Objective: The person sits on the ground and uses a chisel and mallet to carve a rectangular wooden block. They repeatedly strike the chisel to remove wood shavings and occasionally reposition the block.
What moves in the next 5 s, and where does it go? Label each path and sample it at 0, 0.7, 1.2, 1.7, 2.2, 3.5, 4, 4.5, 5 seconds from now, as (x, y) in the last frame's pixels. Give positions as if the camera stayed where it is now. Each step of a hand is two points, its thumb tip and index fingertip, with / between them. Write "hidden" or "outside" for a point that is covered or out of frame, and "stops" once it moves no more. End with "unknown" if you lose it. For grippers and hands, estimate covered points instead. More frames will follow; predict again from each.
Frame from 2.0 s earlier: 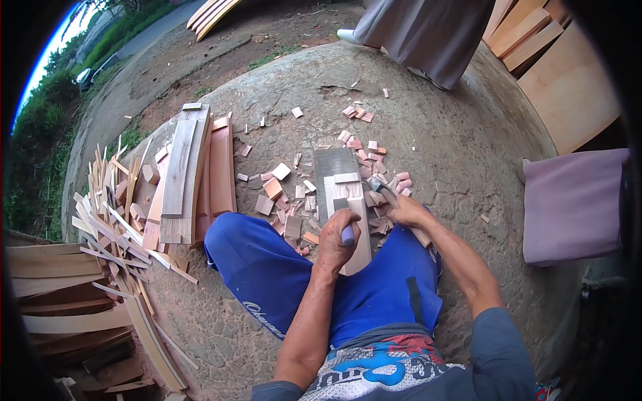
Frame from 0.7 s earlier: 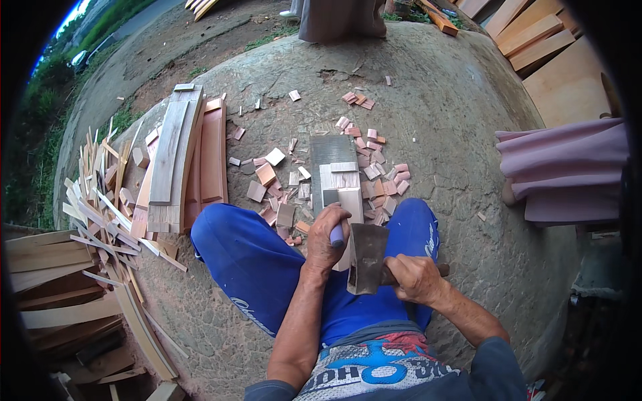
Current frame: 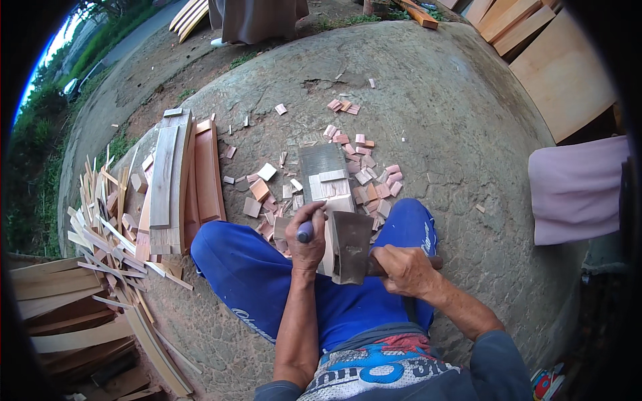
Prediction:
chisel with purple handle: (308, 228) (329, 140) (329, 143) (345, 147) (309, 151) (309, 153) (307, 153) (304, 153) (345, 166)
hatchet with wooden handle: (369, 257) (420, 238) (407, 230) (425, 135) (383, 177) (378, 175) (335, 156) (367, 176) (340, 158)
left hand: (318, 209)/(319, 200) (351, 129)/(343, 148) (350, 133)/(341, 151) (365, 141)/(359, 149) (328, 137)/(321, 158) (330, 142)/(319, 160) (335, 144)/(331, 150) (323, 142)/(314, 159) (325, 142)/(324, 148)
right hand: (384, 267)/(380, 255) (409, 254)/(418, 240) (398, 249)/(406, 231) (409, 165)/(419, 141) (377, 193)/(383, 176) (371, 197)/(377, 174) (361, 168)/(361, 146) (363, 195)/(367, 172) (358, 180)/(358, 159)

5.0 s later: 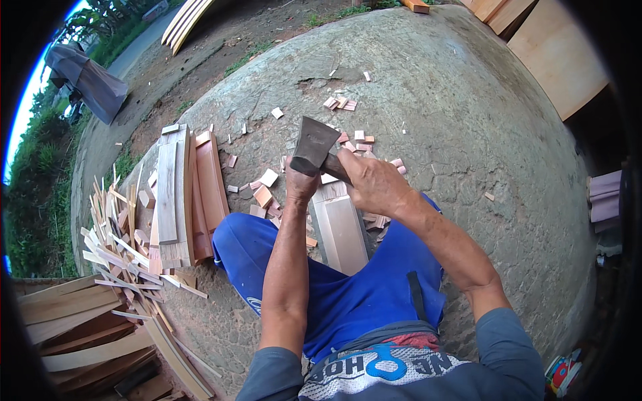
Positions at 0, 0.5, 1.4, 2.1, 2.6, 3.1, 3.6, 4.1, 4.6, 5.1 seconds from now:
chisel with purple handle: (341, 168) (382, 179) (386, 180) (386, 176) (384, 174) (384, 175) (377, 177) (376, 175) (377, 178) (372, 179)
hatchet with wooden handle: (332, 162) (446, 214) (457, 222) (458, 209) (459, 178) (461, 178) (438, 189) (458, 171) (447, 190) (429, 188)
left hand: (318, 146)/(318, 153) (417, 175)/(407, 167) (417, 173)/(413, 170) (419, 166)/(411, 163) (417, 166)/(410, 163) (415, 166)/(410, 164) (412, 163)/(405, 161) (407, 166)/(401, 164) (410, 171)/(403, 167) (405, 171)/(399, 168)
right hand: (353, 183)/(351, 162) (431, 227)/(435, 211) (444, 229)/(448, 217) (444, 218)/(449, 201) (443, 187)/(447, 171) (445, 187)/(451, 170) (431, 195)/(436, 177) (436, 183)/(440, 172) (434, 201)/(437, 186) (428, 196)/(433, 180)

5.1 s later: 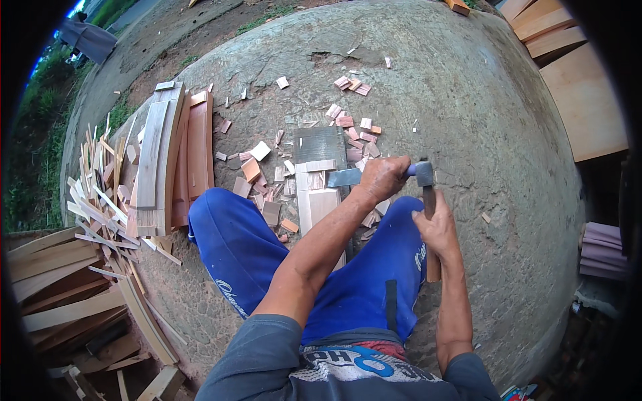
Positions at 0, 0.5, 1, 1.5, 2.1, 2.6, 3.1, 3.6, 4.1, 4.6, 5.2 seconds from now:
chisel with purple handle: (370, 174) (362, 174) (354, 180) (291, 141) (381, 204) (385, 210) (382, 196) (316, 155) (340, 140) (354, 128) (336, 135)
hatchet with wooden handle: (429, 200) (441, 200) (453, 201) (355, 154) (403, 210) (405, 213) (401, 203) (346, 163) (398, 228) (393, 235) (391, 231)
left hand: (407, 174)/(402, 170) (402, 173)/(394, 170) (393, 170)/(386, 165) (277, 102)/(307, 119) (333, 205)/(283, 185) (318, 215)/(278, 192) (321, 215)/(289, 188) (308, 141)/(310, 126) (362, 143)/(355, 142) (378, 142)/(365, 139) (365, 136)/(342, 153)
right hand: (426, 209)/(435, 192) (424, 210)/(430, 194) (431, 209)/(440, 195) (335, 182)/(339, 150) (402, 226)/(410, 213) (406, 231)/(412, 220) (400, 217)/(408, 207) (337, 182)/(351, 164) (375, 238)/(388, 218) (372, 247)/(382, 232) (372, 244)/(381, 229)

